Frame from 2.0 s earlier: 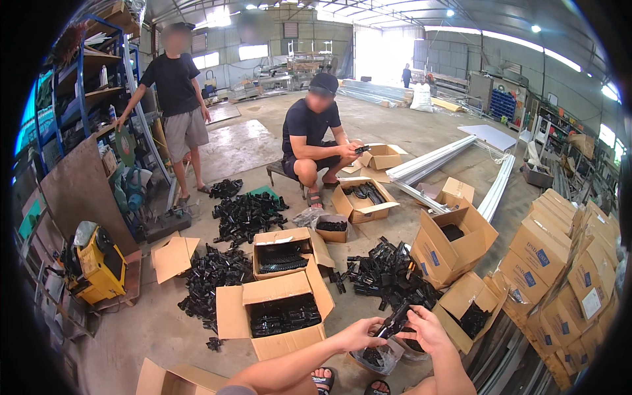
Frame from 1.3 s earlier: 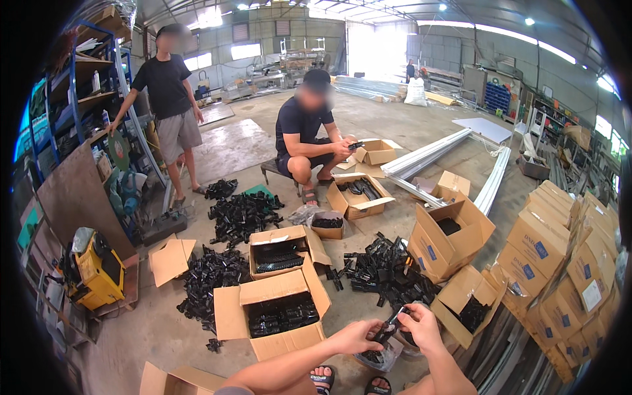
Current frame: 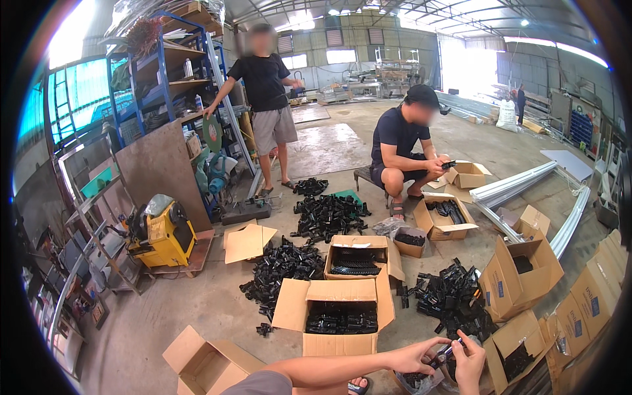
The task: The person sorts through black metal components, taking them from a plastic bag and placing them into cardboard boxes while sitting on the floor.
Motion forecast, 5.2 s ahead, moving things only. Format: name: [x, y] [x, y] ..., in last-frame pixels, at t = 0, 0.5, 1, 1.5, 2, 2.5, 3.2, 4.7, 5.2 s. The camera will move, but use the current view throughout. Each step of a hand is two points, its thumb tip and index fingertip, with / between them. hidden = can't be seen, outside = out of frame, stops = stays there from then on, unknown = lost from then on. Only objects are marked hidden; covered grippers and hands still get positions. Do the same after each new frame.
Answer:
black metal hinge component: [444, 355] [444, 355] [443, 356] [443, 352] [441, 352] [440, 351] [439, 351] [423, 342] [421, 343]
left hand: [432, 372]/[451, 340] [432, 373]/[449, 349] [432, 374]/[448, 348] [433, 369]/[448, 340] [426, 372]/[440, 355] [425, 371]/[440, 351] [426, 371]/[438, 352] [408, 354]/[423, 335] [408, 353]/[421, 334]
right hand: [455, 343]/[460, 332] [461, 338]/[460, 332] [460, 340]/[459, 335] [461, 342]/[462, 333] [457, 343]/[458, 336] [456, 343]/[458, 336] [456, 340]/[459, 336] [464, 370]/[465, 368] [464, 370]/[471, 363]

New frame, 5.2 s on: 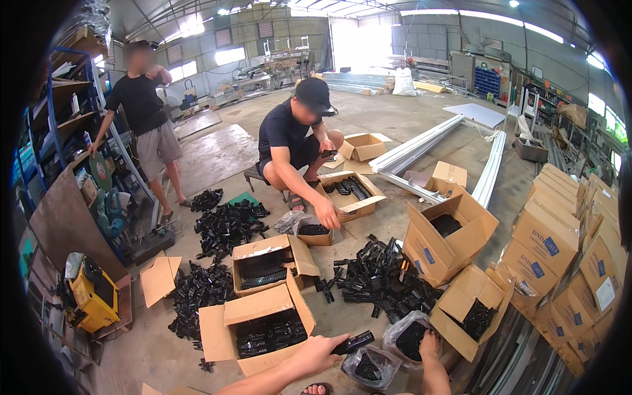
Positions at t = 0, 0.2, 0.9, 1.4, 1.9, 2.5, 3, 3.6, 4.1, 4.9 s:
black metal hinge component: [353, 344] [352, 344] [350, 345] [355, 341] [353, 346] [360, 339] [363, 343] [349, 334] [340, 332] [347, 330]
left hand: [342, 358]/[349, 334] [342, 357]/[348, 334] [339, 357]/[348, 334] [341, 356]/[350, 323] [342, 355]/[350, 334] [354, 355]/[357, 330] [358, 367]/[361, 331] [341, 350]/[343, 319] [332, 348]/[332, 317] [341, 338]/[342, 313]
right hand: [423, 340]/[427, 332] [424, 341]/[428, 333] [415, 338]/[416, 331] [376, 339]/[377, 331] [362, 345]/[362, 342] [381, 328]/[377, 317] [379, 327]/[376, 320] [409, 304]/[403, 305] [373, 369]/[374, 368] [372, 363]/[375, 360]

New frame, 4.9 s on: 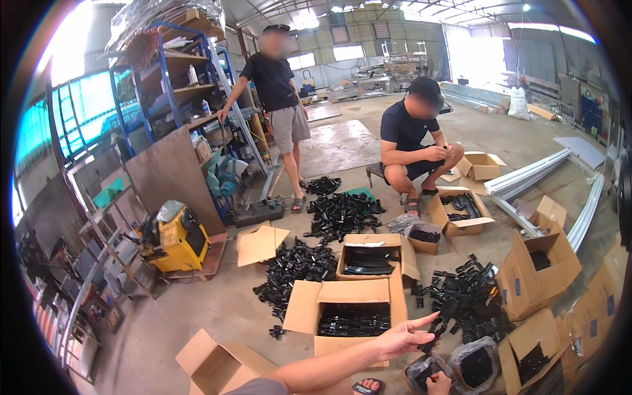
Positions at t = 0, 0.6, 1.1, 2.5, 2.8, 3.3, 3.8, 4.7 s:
black metal hinge component: [436, 331] [446, 331] [450, 340] [450, 339] [449, 339] [447, 342] [447, 345] [441, 350]
left hand: [429, 337]/[436, 315] [440, 346]/[447, 319] [441, 354]/[451, 322] [440, 357]/[452, 325] [439, 357]/[451, 324] [435, 353]/[451, 326] [433, 358]/[452, 329] [421, 357]/[447, 339]
right hand: [428, 377]/[432, 374] [482, 331]/[482, 323] [466, 334]/[472, 327] [462, 340]/[465, 339] [462, 338]/[465, 339] [461, 341]/[469, 335] [457, 343]/[469, 337] [450, 356]/[459, 341]

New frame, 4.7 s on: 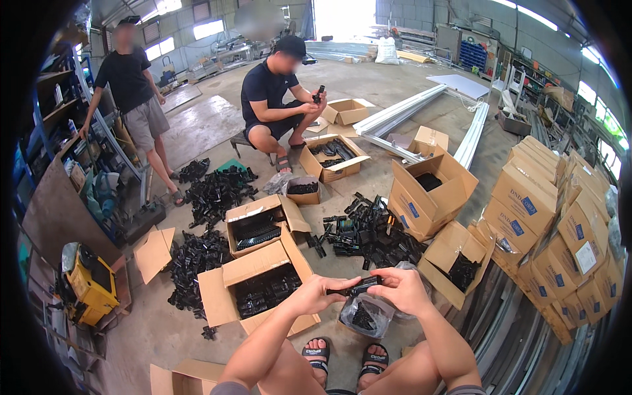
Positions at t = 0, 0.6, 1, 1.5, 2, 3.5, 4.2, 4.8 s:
black metal hinge component: [359, 287] [336, 272] [351, 288] [357, 301] [354, 301] [364, 286] [365, 295] [362, 292]
left hand: [344, 301]/[360, 276] [340, 271]/[346, 275] [356, 301]/[358, 284] [359, 315]/[362, 296] [357, 315]/[358, 296] [362, 306]/[368, 282] stops
right hand: [371, 291]/[373, 274] [350, 301]/[342, 289] [362, 280]/[364, 264] [366, 289]/[363, 282] [364, 288]/[360, 282] [372, 276]/[371, 266] stops

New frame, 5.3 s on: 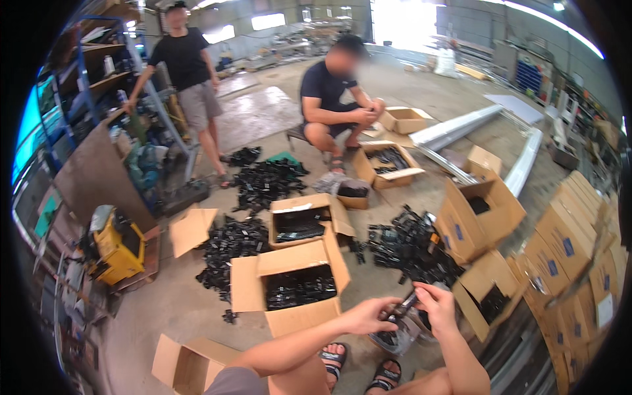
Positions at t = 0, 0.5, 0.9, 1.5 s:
black metal hinge component: [401, 309] [396, 308] [397, 305] [381, 294]
left hand: [395, 328]/[404, 301] [390, 327]/[400, 299] [392, 325]/[402, 297] [372, 310]/[382, 284]
right hand: [421, 291]/[417, 286] [418, 295]/[415, 286] [411, 299]/[414, 280] [407, 326]/[408, 325]

